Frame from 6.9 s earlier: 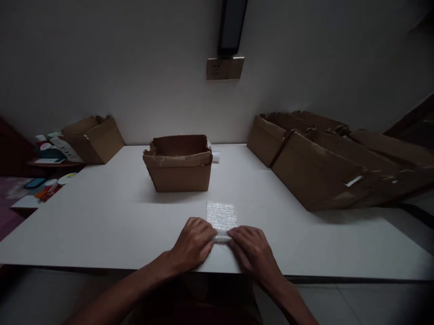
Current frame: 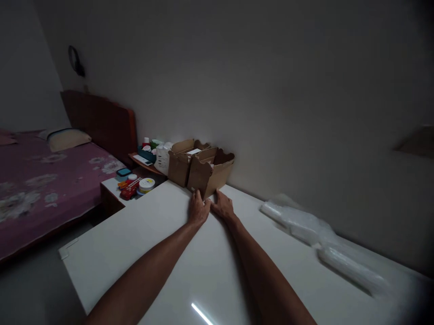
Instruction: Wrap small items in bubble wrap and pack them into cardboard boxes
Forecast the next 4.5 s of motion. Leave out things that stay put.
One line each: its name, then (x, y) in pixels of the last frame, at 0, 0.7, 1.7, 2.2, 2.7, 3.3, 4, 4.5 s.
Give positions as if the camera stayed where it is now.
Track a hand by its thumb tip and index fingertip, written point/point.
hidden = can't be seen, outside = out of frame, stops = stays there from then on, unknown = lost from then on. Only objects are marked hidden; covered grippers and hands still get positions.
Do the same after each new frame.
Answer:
left hand: (206, 199)/(199, 189) (201, 211)/(194, 197) (210, 208)/(201, 192) (209, 208)/(201, 193) (213, 218)/(204, 206) outside outside outside
right hand: (208, 199)/(214, 190) (230, 267)/(227, 250) (210, 193)/(214, 185) (210, 194)/(212, 189) (253, 271)/(250, 263) outside unknown

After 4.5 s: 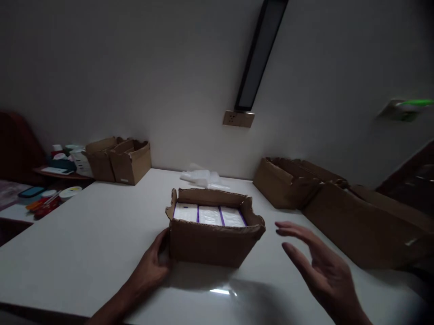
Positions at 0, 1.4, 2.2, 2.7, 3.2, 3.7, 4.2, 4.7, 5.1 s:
cardboard box with white and purple packs: (214, 230) (189, 206) (173, 201) (159, 197) (161, 197) (162, 197) (169, 197) (174, 197) (180, 196)
large bubble wrap sheet: (200, 177) (200, 177) (200, 177) (200, 177) (203, 171) (218, 201) (239, 215) (246, 220) (245, 213)
left hand: (176, 256)/(173, 227) (179, 223)/(170, 212) (155, 217)/(154, 207) (139, 219)/(141, 210) (143, 212)/(143, 204) (145, 209)/(143, 201) (147, 207)/(146, 200) (151, 207)/(149, 201) (156, 209)/(154, 202)
right hand: (280, 247)/(275, 232) (229, 196)/(226, 194) (211, 208)/(205, 202) (206, 198)/(201, 194) (211, 178)/(207, 171) (222, 195)/(218, 194) (239, 210)/(234, 208) (247, 216)/(242, 215) (247, 215)/(242, 211)

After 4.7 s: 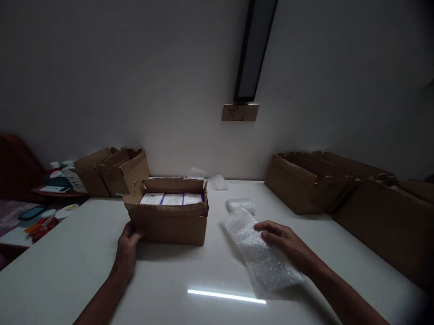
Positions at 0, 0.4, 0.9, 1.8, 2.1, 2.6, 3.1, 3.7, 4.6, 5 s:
cardboard box with white and purple packs: (170, 213) (176, 213) (200, 212) (199, 211) (198, 212) (198, 212) (198, 212) (198, 212) (198, 212) (204, 212)
large bubble wrap sheet: (259, 250) (257, 243) (257, 243) (257, 243) (262, 261) outside (236, 323) (226, 316) (223, 308) (223, 308)
left hand: (142, 229)/(141, 220) (149, 231)/(146, 221) (165, 245)/(168, 224) (166, 246)/(169, 224) (161, 240)/(163, 227) (146, 269)/(148, 254) (185, 319)/(190, 301) (179, 296)/(189, 275) (158, 242)/(151, 221) (177, 237)/(174, 219)
right hand: (261, 233)/(254, 230) (260, 232)/(254, 225) (236, 244)/(232, 221) (253, 264)/(244, 238) (303, 307)/(275, 277) outside/(237, 305) (269, 273)/(264, 262) (268, 290)/(266, 291) (248, 244)/(243, 229) (231, 245)/(228, 223)

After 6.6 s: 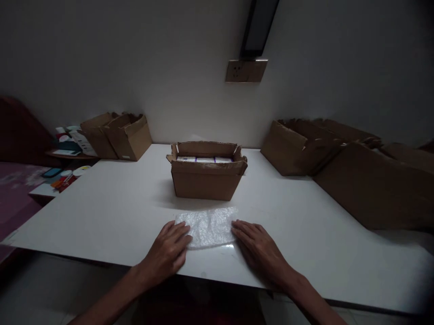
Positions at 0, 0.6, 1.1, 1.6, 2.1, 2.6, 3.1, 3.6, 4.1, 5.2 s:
large bubble wrap sheet: (208, 227) (210, 234) (208, 232) (205, 232) (210, 230) (217, 226) (210, 154) (212, 156) (210, 164) (66, 149)
left hand: (180, 250)/(194, 243) (180, 217)/(182, 211) (190, 234)/(198, 230) (176, 229)/(177, 230) (186, 241)/(190, 226) (186, 232)/(197, 232) (184, 155)/(189, 158) (188, 153)/(177, 158) (188, 165)/(189, 166) (169, 182)/(172, 186)
right hand: (242, 242)/(230, 233) (240, 215)/(235, 211) (223, 231)/(215, 223) (233, 224)/(232, 223) (238, 230)/(235, 211) (247, 222)/(238, 216) (231, 153)/(227, 154) (228, 153)/(230, 160) (230, 165)/(235, 167) (260, 167)/(256, 165)

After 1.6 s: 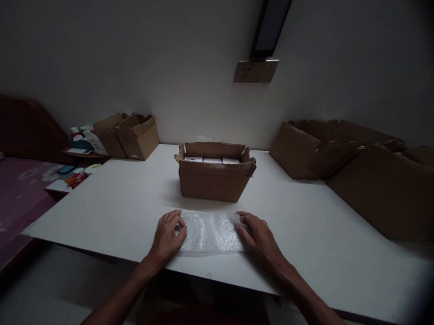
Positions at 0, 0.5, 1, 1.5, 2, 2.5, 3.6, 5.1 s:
cardboard box with white and purple packs: (215, 173) (215, 173) (215, 173) (215, 173) (215, 173) (215, 173) (215, 173) (121, 178)
large bubble wrap sheet: (210, 232) (215, 230) (222, 226) (217, 154) (218, 157) (216, 164) (78, 147) (78, 147)
left hand: (181, 228)/(183, 229) (191, 240)/(195, 226) (192, 232)/(202, 232) (191, 155)/(195, 157) (195, 153)/(184, 157) (195, 165)/(195, 166) (176, 181)/(179, 185) (116, 201)/(92, 191)
right hand: (239, 225)/(238, 224) (244, 231)/(241, 213) (254, 223)/(245, 217) (238, 153)/(234, 154) (235, 153)/(237, 160) (236, 165)/(242, 168) (268, 168)/(263, 166) (154, 177)/(154, 169)

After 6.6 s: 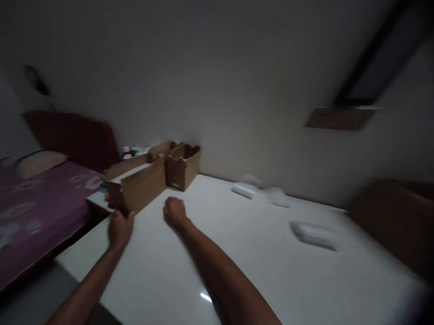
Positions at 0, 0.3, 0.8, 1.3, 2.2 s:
cardboard box with white and purple packs: (138, 183) (161, 192) stops
cardboard box with red packets: (390, 218) (390, 218) (390, 218) (409, 254) (303, 279)
right hand: (162, 208)/(165, 206) (184, 273)/(189, 264) (388, 242)/(378, 225) outside outside

